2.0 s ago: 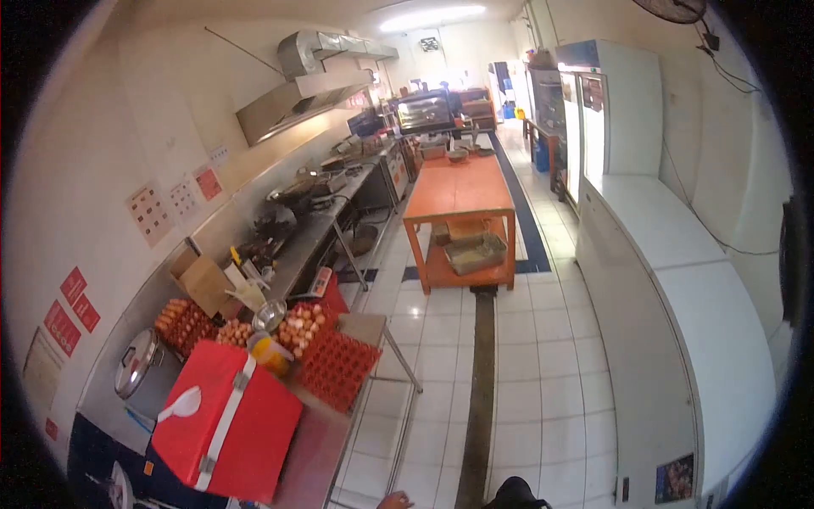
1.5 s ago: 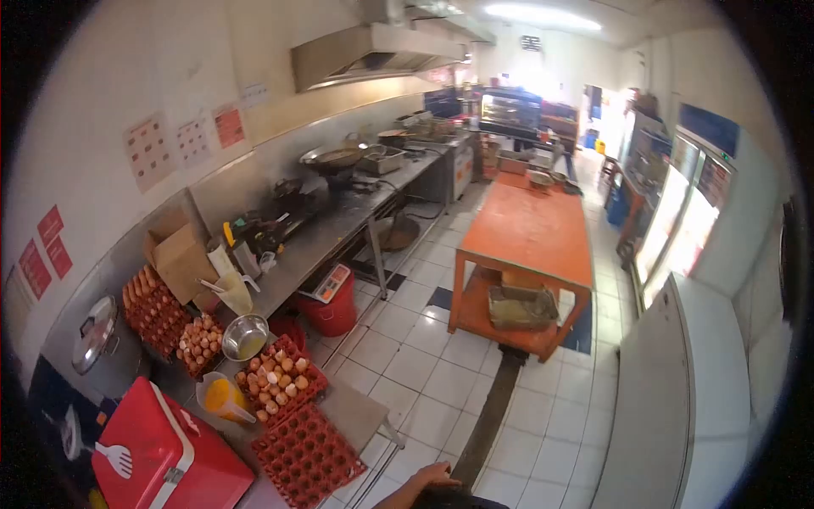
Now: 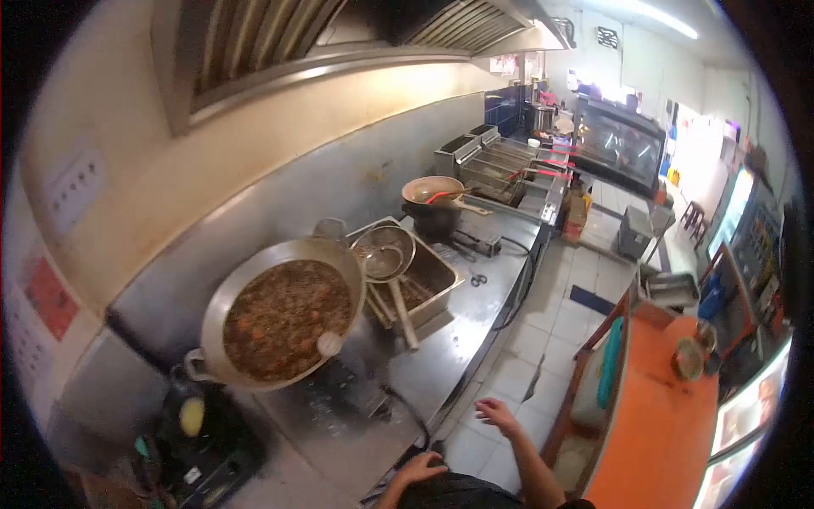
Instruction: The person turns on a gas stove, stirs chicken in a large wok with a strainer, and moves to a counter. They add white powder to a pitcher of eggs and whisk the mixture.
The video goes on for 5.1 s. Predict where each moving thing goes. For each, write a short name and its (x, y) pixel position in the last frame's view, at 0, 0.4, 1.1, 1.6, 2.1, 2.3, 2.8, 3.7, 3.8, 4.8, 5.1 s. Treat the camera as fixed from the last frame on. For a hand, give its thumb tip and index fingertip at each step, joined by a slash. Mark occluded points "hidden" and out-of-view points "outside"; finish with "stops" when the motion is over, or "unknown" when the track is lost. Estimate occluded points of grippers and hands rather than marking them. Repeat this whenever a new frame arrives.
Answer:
left hand: (445, 468)/(439, 455) (497, 346)/(496, 342) (502, 237)/(491, 245) (502, 235)/(494, 240) (505, 237)/(492, 243) (509, 242)/(498, 248) (494, 244)/(485, 251) (523, 371)/(521, 377) (536, 396)/(537, 402) (561, 379)/(565, 383) (562, 378)/(566, 381)
right hand: (479, 405)/(479, 405) (512, 286)/(510, 290) (500, 244)/(502, 248) (502, 235)/(506, 238) (500, 239)/(506, 241) (502, 243)/(500, 244) stops

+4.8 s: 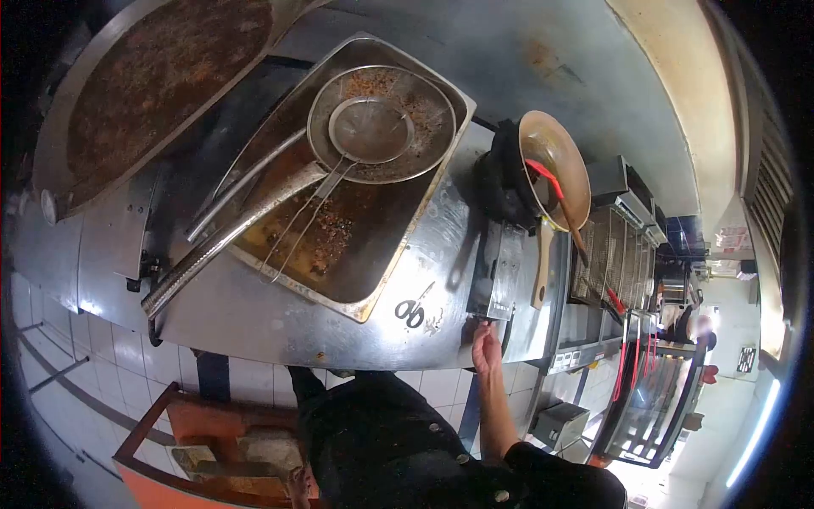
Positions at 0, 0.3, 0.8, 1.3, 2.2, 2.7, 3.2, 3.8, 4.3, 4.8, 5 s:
small fine-mesh strainer with wire handle: (370, 131) (370, 131) (370, 131) (370, 131) (370, 131) (370, 131) (383, 129) (324, 45) (239, 67) (191, 80) (218, 79)
black gas burner knob: (486, 324) (484, 324) (486, 323) (486, 324) (491, 317) (491, 305) stops
left hand: (301, 466)/(302, 466) (303, 467)/(305, 468) (303, 460)/(304, 460) (307, 472)/(308, 469) (303, 471)/(304, 467) (224, 445)/(226, 439) (172, 407)/(175, 405) (138, 361)/(143, 354) (73, 314)/(78, 317) (129, 282)/(142, 289) (141, 281)/(146, 283)
right hand: (492, 325)/(484, 322) (485, 321)/(486, 323) (491, 327)/(491, 325) (490, 323)/(486, 325) (480, 327)/(492, 328) (309, 397)/(311, 382) (334, 232)/(340, 223) (183, 436)/(141, 382) (104, 160)/(119, 153) (26, 201)/(44, 173) (51, 184)/(72, 152)

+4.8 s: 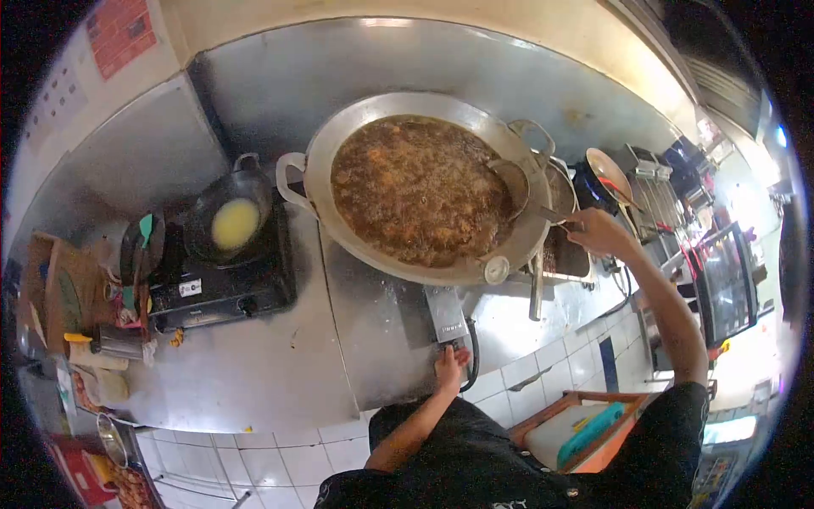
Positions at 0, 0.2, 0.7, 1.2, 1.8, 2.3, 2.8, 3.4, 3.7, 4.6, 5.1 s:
small fine-mesh strainer with wire handle: (509, 188) (510, 186) (514, 179) (524, 189) (523, 180) (517, 182) (509, 194) (516, 165) (518, 152) (431, 194) (407, 181)
black gas burner knob: (450, 347) (452, 348) (446, 351) (435, 353) (440, 349) (435, 354) (439, 357) (444, 350) (447, 347) (455, 344) (455, 344)
left hand: (449, 346)/(457, 347) (442, 347)/(454, 343) (444, 348)/(452, 346) (448, 356)/(443, 355) (446, 349)/(448, 352) (449, 355)/(445, 353) (440, 348)/(452, 349) (444, 343)/(454, 344) (441, 341)/(457, 341) (396, 463)/(399, 461) (402, 457)/(403, 457)
right hand: (575, 238)/(570, 226) (574, 231)/(569, 218) (572, 235)/(570, 227) (562, 245)/(557, 240) (567, 238)/(563, 231) (560, 246)/(560, 238) (543, 258)/(547, 255) (570, 238)/(573, 226) (578, 213)/(579, 195) (531, 213)/(523, 202) (507, 195)/(500, 186)

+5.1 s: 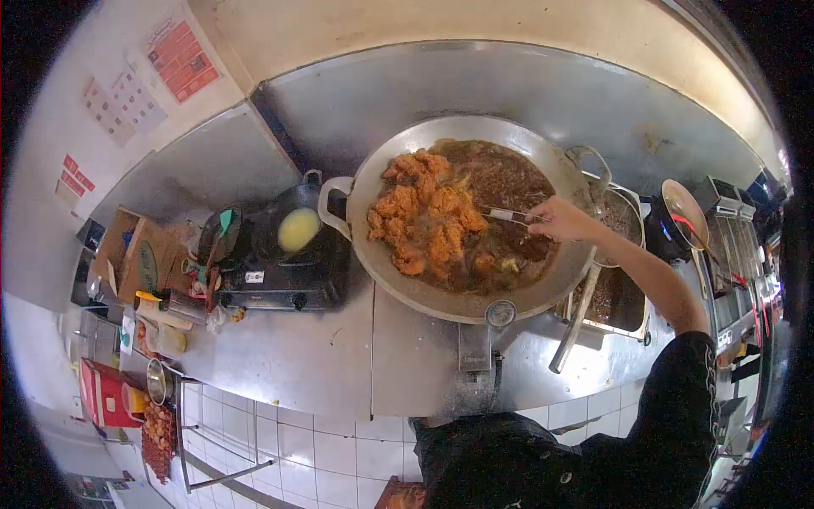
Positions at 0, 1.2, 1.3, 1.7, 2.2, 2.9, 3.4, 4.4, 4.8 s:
small fine-mesh strainer with wire handle: (455, 207) (508, 169) (505, 155) (471, 137) (469, 193) (442, 176) (484, 135) (588, 202) (450, 224)
left hand: (405, 470)/(408, 471) (415, 478)/(423, 479) (413, 476)/(421, 476) (413, 473)/(420, 473) (426, 473)/(431, 472) (427, 475)/(430, 475) (409, 470)/(414, 468) (358, 445)/(357, 444) (355, 464)/(354, 460)
right hand: (534, 232)/(531, 221) (601, 180)/(591, 165) (602, 170)/(593, 152) (567, 155)/(560, 143) (558, 218)/(553, 205) (523, 209)/(521, 200) (596, 176)/(583, 154) (665, 308)/(667, 289) (570, 334)/(569, 303)

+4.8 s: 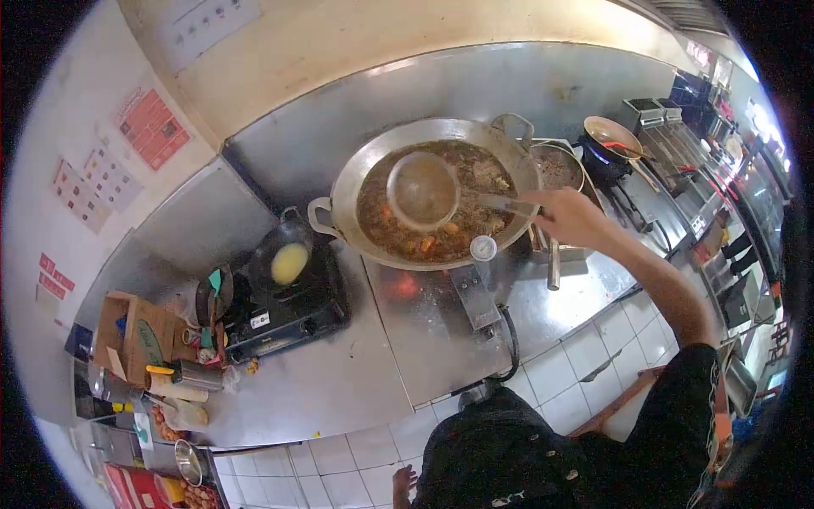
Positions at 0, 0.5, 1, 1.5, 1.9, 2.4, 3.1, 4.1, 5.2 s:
small fine-mesh strainer with wire handle: (424, 191) (405, 220) (409, 218) (492, 190) (516, 183) (529, 182) (578, 220) stops
left hand: (414, 467)/(412, 466) (411, 463)/(406, 461) (413, 458)/(407, 450) (403, 450)/(399, 446) (410, 441)/(408, 440) (422, 444)/(418, 440) (560, 351)/(555, 352) (626, 351)/(620, 355) (585, 458)/(579, 457)
right hand: (541, 217)/(529, 199) (507, 226)/(501, 216) (520, 222)/(507, 211) (611, 220)/(597, 198) (623, 231)/(616, 210) (627, 256)/(626, 235) (634, 262)/(628, 253) (662, 338)/(658, 337) (618, 366)/(614, 366)

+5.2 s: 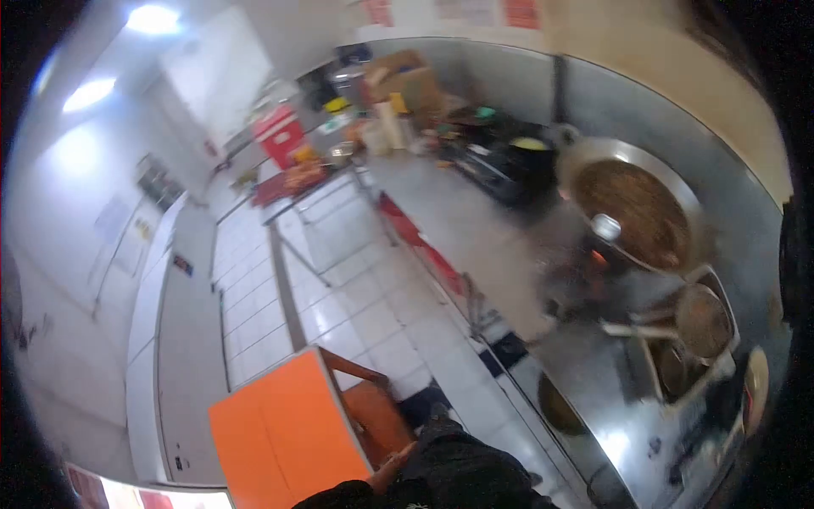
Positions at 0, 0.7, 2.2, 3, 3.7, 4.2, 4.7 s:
plastic pitcher of egg yolks: (303, 154) (303, 154) (304, 138) (334, 135) (387, 145) (398, 150) (399, 154)
left hand: (418, 458)/(419, 455) (345, 285)/(346, 289) (293, 136)/(296, 143) (321, 129)/(322, 130) (374, 136)/(369, 137) (386, 140)/(381, 142) (386, 144)/(382, 145)
right hand: (523, 489)/(522, 486) (429, 348)/(432, 351) (350, 182)/(355, 186) (428, 112)/(432, 110) (434, 109)/(436, 110) (433, 108)/(434, 108) (437, 114)/(438, 114)

